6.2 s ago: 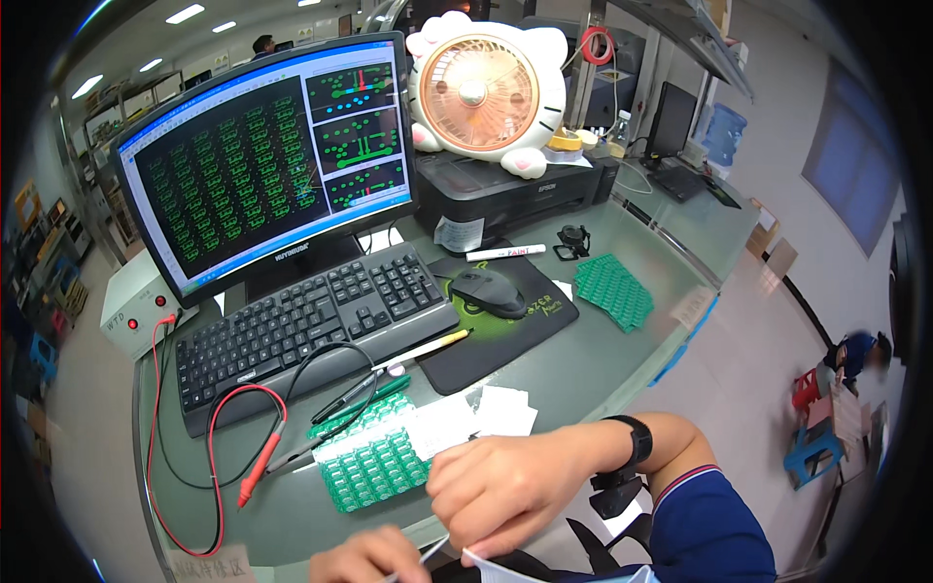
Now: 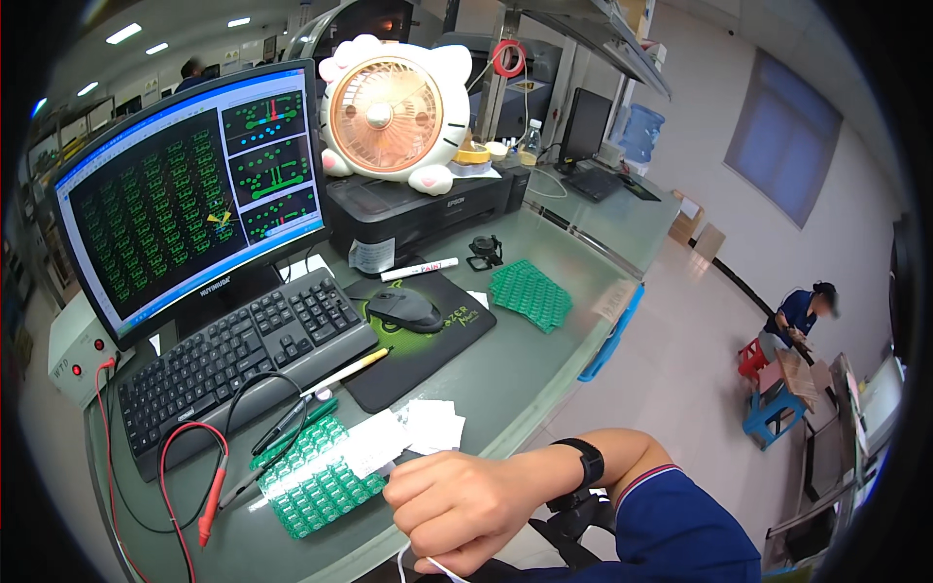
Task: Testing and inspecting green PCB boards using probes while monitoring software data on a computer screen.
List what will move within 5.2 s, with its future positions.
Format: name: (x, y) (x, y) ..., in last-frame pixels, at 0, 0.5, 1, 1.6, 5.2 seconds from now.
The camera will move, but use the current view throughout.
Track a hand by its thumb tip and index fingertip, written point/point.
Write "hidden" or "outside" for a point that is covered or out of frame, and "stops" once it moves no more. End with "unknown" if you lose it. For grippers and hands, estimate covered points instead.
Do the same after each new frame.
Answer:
right hand: (416, 564)/(447, 537) (423, 539)/(453, 513) (413, 537)/(454, 517) (401, 548)/(442, 524) outside

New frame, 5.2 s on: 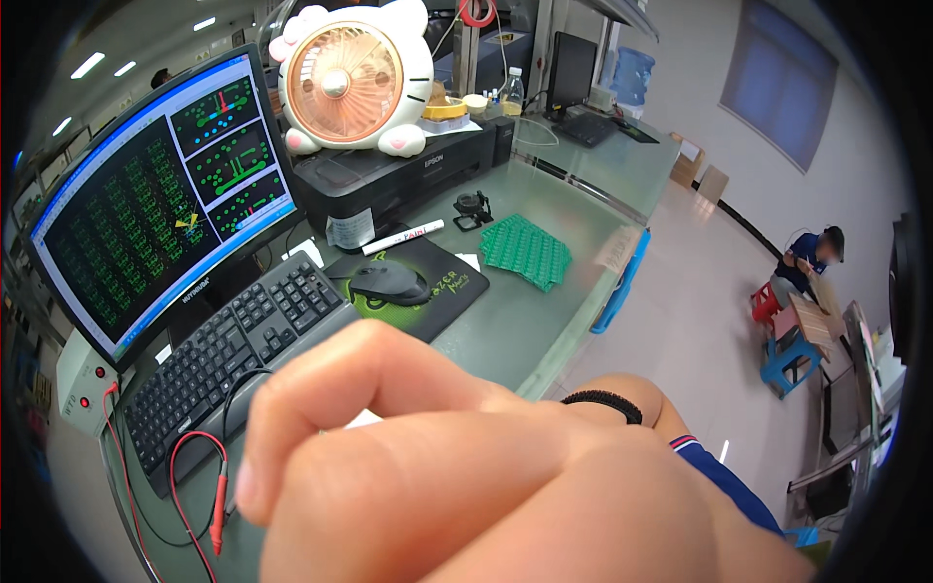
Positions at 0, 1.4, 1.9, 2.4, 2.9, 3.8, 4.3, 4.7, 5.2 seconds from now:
white and yellow pen-shaped tool: (330, 357) (330, 357) (330, 357) (330, 357) (330, 357) (330, 358) (359, 300) (354, 469) (352, 301)
red and gray test probes: (219, 509) (219, 509) (219, 509) (219, 509) (219, 509) (152, 494) (153, 455) (154, 443) (221, 441)
right hand: outside outside (278, 565)/(295, 543) (280, 375)/(277, 385) (321, 331)/(319, 338) (372, 351)/(361, 347) (307, 336)/(308, 340) (371, 505)/(304, 466) (307, 310)/(292, 322)

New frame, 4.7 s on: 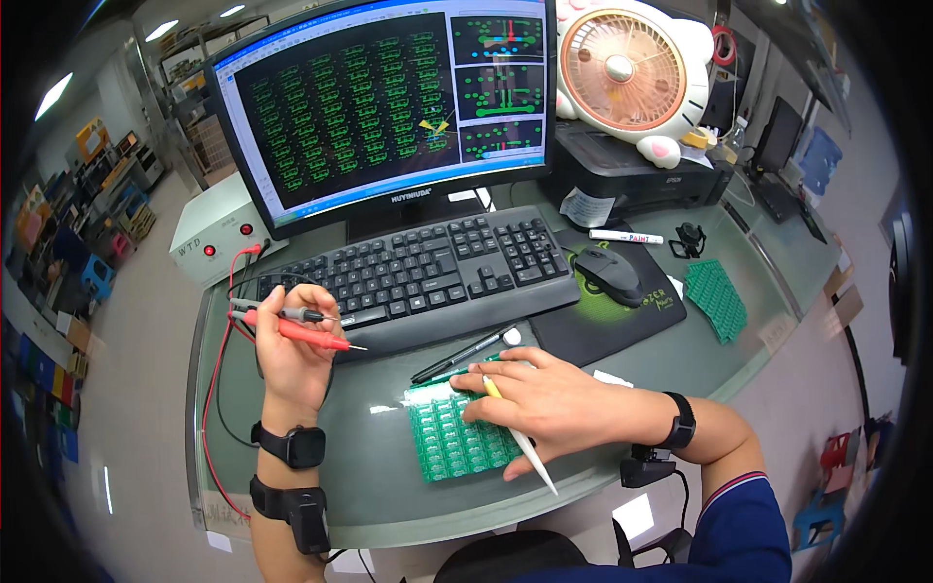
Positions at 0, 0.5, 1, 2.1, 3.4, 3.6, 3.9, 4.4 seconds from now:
white and yellow pen-shaped tool: (519, 434) (618, 284) (612, 296) (567, 285) (566, 250) (577, 276) stops
red and gray test probes: (296, 325) (401, 358) (440, 388) (444, 391) (443, 383) (434, 382) stops
left hand: (276, 284)/(318, 301) (445, 348)/(457, 349) (492, 393)/(482, 381) (491, 398)/(481, 385) (499, 392)/(486, 386) (494, 387)/(476, 384) stops
right hand: (510, 473)/(472, 413) (573, 272)/(530, 273) (550, 275)/(533, 288) (536, 257)/(538, 253) (544, 226)/(548, 212) (552, 241)/(555, 229) stops

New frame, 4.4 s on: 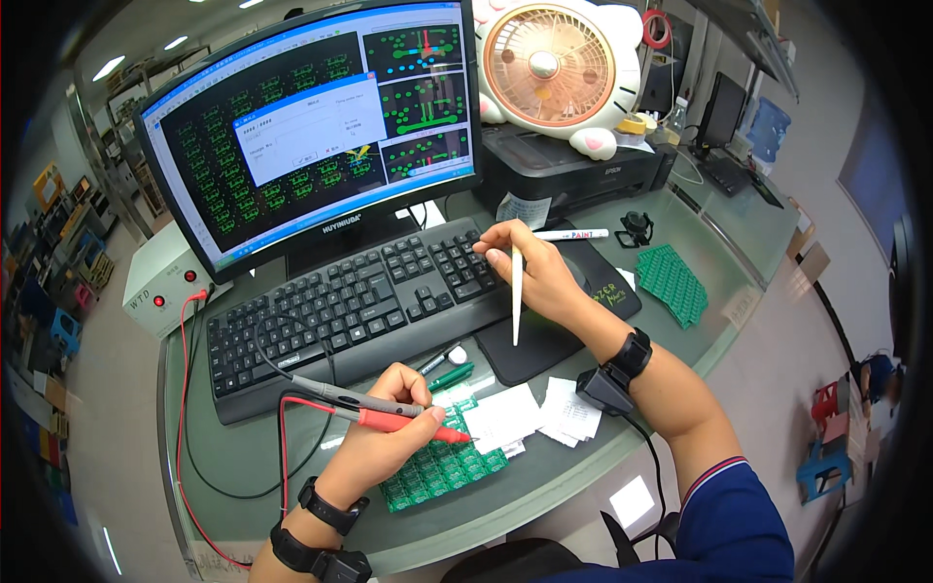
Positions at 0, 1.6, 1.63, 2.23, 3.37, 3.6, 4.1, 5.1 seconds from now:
white and yellow pen-shaped tool: (518, 289) (490, 283) (484, 287) (511, 261) (522, 265) (522, 265) (522, 266) (507, 274)
right hand: (489, 255)/(488, 242) (458, 263)/(462, 260) (449, 266)/(453, 262) (490, 233)/(488, 216) (497, 227)/(494, 219) (496, 226)/(494, 218) (496, 228)/(493, 220) (462, 258)/(468, 254)

